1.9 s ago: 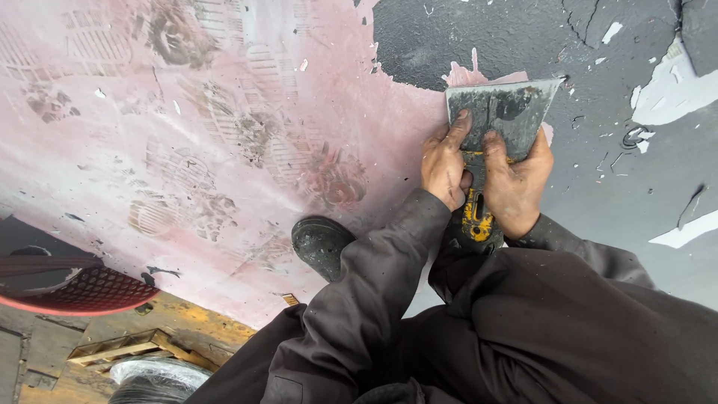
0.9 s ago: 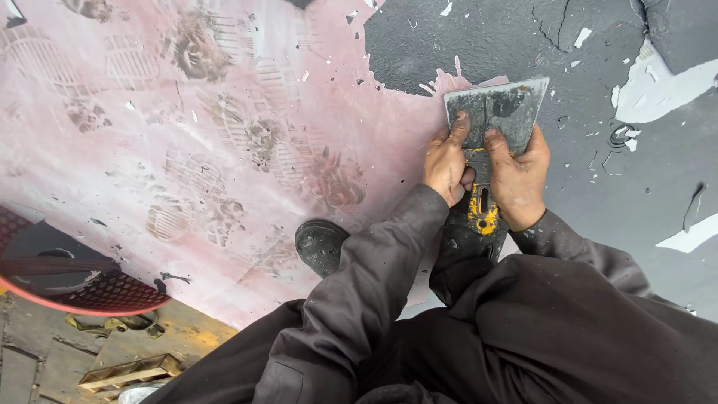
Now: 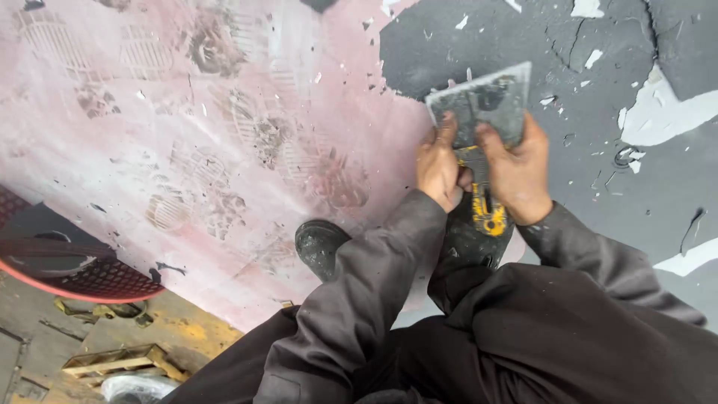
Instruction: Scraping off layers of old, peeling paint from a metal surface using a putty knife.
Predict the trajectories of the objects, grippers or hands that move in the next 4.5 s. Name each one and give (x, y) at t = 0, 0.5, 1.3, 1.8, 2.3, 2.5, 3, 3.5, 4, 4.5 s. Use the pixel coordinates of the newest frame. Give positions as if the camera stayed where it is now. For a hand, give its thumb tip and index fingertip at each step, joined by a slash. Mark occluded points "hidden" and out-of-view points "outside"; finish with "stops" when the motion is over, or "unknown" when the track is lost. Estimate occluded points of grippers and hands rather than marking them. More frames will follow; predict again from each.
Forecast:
putty knife with yellow and black handle: (478, 129) (482, 125) (487, 146) (489, 116) (498, 141) (496, 114) (496, 144) (489, 18) (520, 88) (444, 74)
left hand: (450, 109)/(464, 115) (460, 101)/(479, 111) (471, 113)/(483, 122) (469, 77)/(479, 97) (476, 111)/(487, 121) (478, 79)/(475, 80) (476, 103)/(479, 112) outside/(460, 15) (381, 51)/(379, 38) (312, 81)/(314, 75)
right hand: (483, 124)/(486, 109) (492, 116)/(496, 105) (501, 136)/(504, 123) (503, 105)/(506, 95) (511, 137)/(514, 125) (511, 109)/(511, 102) (510, 133)/(511, 127) outside (527, 81)/(532, 72) (442, 80)/(441, 55)

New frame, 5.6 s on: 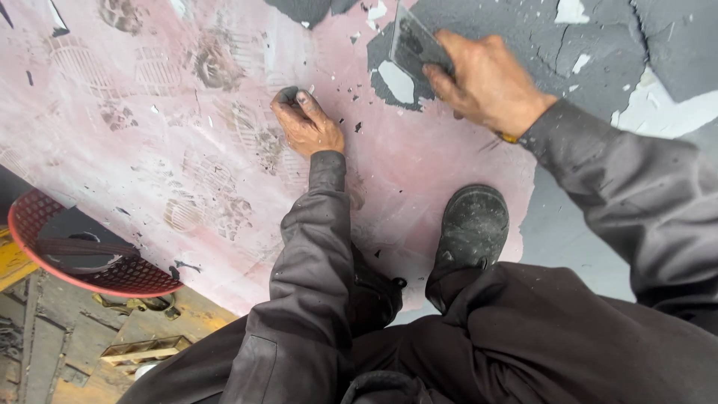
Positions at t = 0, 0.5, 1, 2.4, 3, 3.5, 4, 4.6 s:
putty knife with yellow and black handle: (432, 62) (405, 111) (406, 83) (425, 37) (432, 18) (404, 72) (496, 58) (466, 76)
right hand: (431, 71)/(436, 59) (402, 119)/(401, 111) (409, 71)/(407, 56) (418, 26)/(416, 11) (412, 31)/(414, 27) (393, 78)/(398, 71) (493, 51)/(484, 33) (462, 76)/(458, 44)

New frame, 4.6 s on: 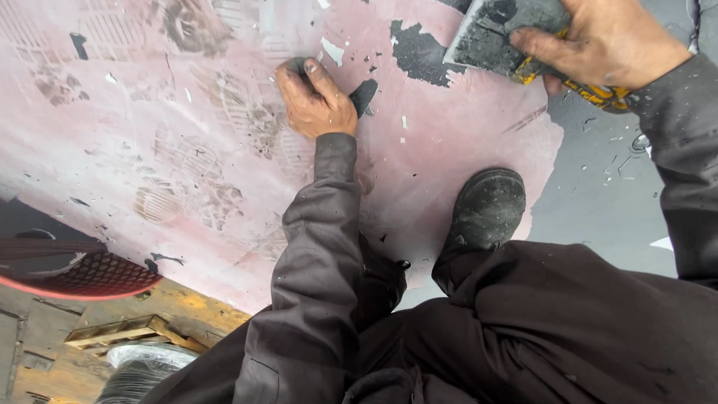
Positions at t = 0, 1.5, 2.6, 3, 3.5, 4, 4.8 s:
putty knife with yellow and black handle: (521, 47) (493, 56) (515, 79) (510, 87) (496, 87) (499, 94) (500, 112)
right hand: (518, 47)/(514, 6) (491, 64)/(491, 50) (514, 70)/(518, 64) (511, 91)/(509, 76) (490, 86)/(494, 82) (500, 89)/(504, 82) (506, 100)/(503, 101)

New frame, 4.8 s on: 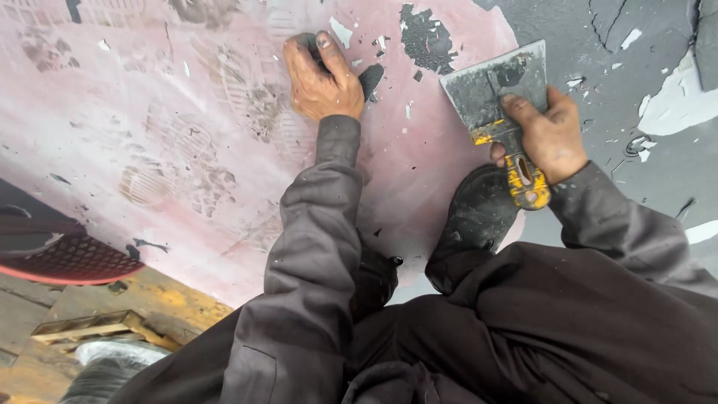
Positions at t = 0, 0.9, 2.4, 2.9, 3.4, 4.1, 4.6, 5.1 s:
putty knife with yellow and black handle: (500, 111) (518, 113) (455, 103) (518, 110) (474, 77) (484, 122) (501, 111) outside
left hand: (322, 35)/(316, 45) (320, 37)/(315, 44) (266, 55)/(295, 58) (492, 102)/(492, 113) (473, 70)/(483, 73) (461, 104)/(469, 104) (472, 80)/(484, 90) (295, 18)/(306, 63)
right hand: (508, 99)/(504, 101) (524, 100)/(522, 90) (466, 84)/(463, 82) (524, 104)/(528, 95) (491, 72)/(498, 59) (489, 130)/(501, 104) (518, 170)/(520, 156) outside

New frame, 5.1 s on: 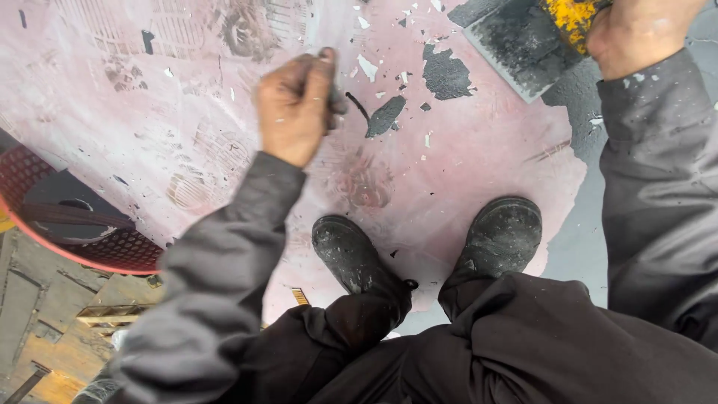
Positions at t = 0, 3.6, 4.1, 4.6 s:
putty knife with yellow and black handle: (544, 31) hidden hidden (482, 32)
left hand: (325, 55)/(333, 93) (234, 219)/(242, 207) (230, 221)/(234, 221) (217, 239)/(224, 237)

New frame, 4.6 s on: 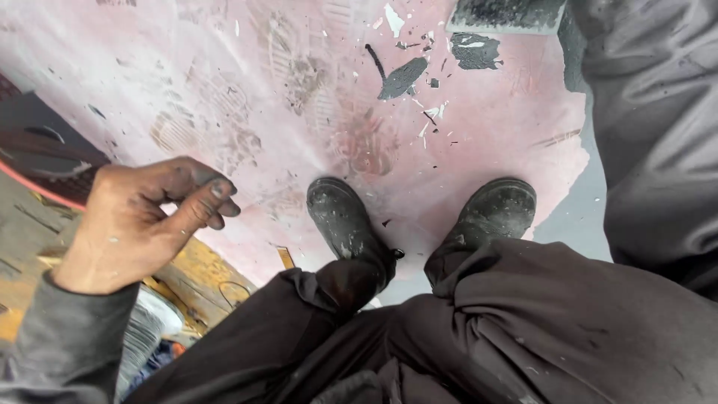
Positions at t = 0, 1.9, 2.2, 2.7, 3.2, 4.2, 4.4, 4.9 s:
putty knife with yellow and black handle: (510, 13) hidden (562, 56) (549, 128) (500, 139) (452, 98) (465, 134) (468, 135)
left hand: (225, 201)/(230, 200) (219, 197)/(221, 211) (207, 186)/(220, 180) (484, 181)/(480, 205) (484, 127)/(486, 136) (445, 75)/(432, 87) (458, 104)/(455, 111) (459, 95)/(447, 95)

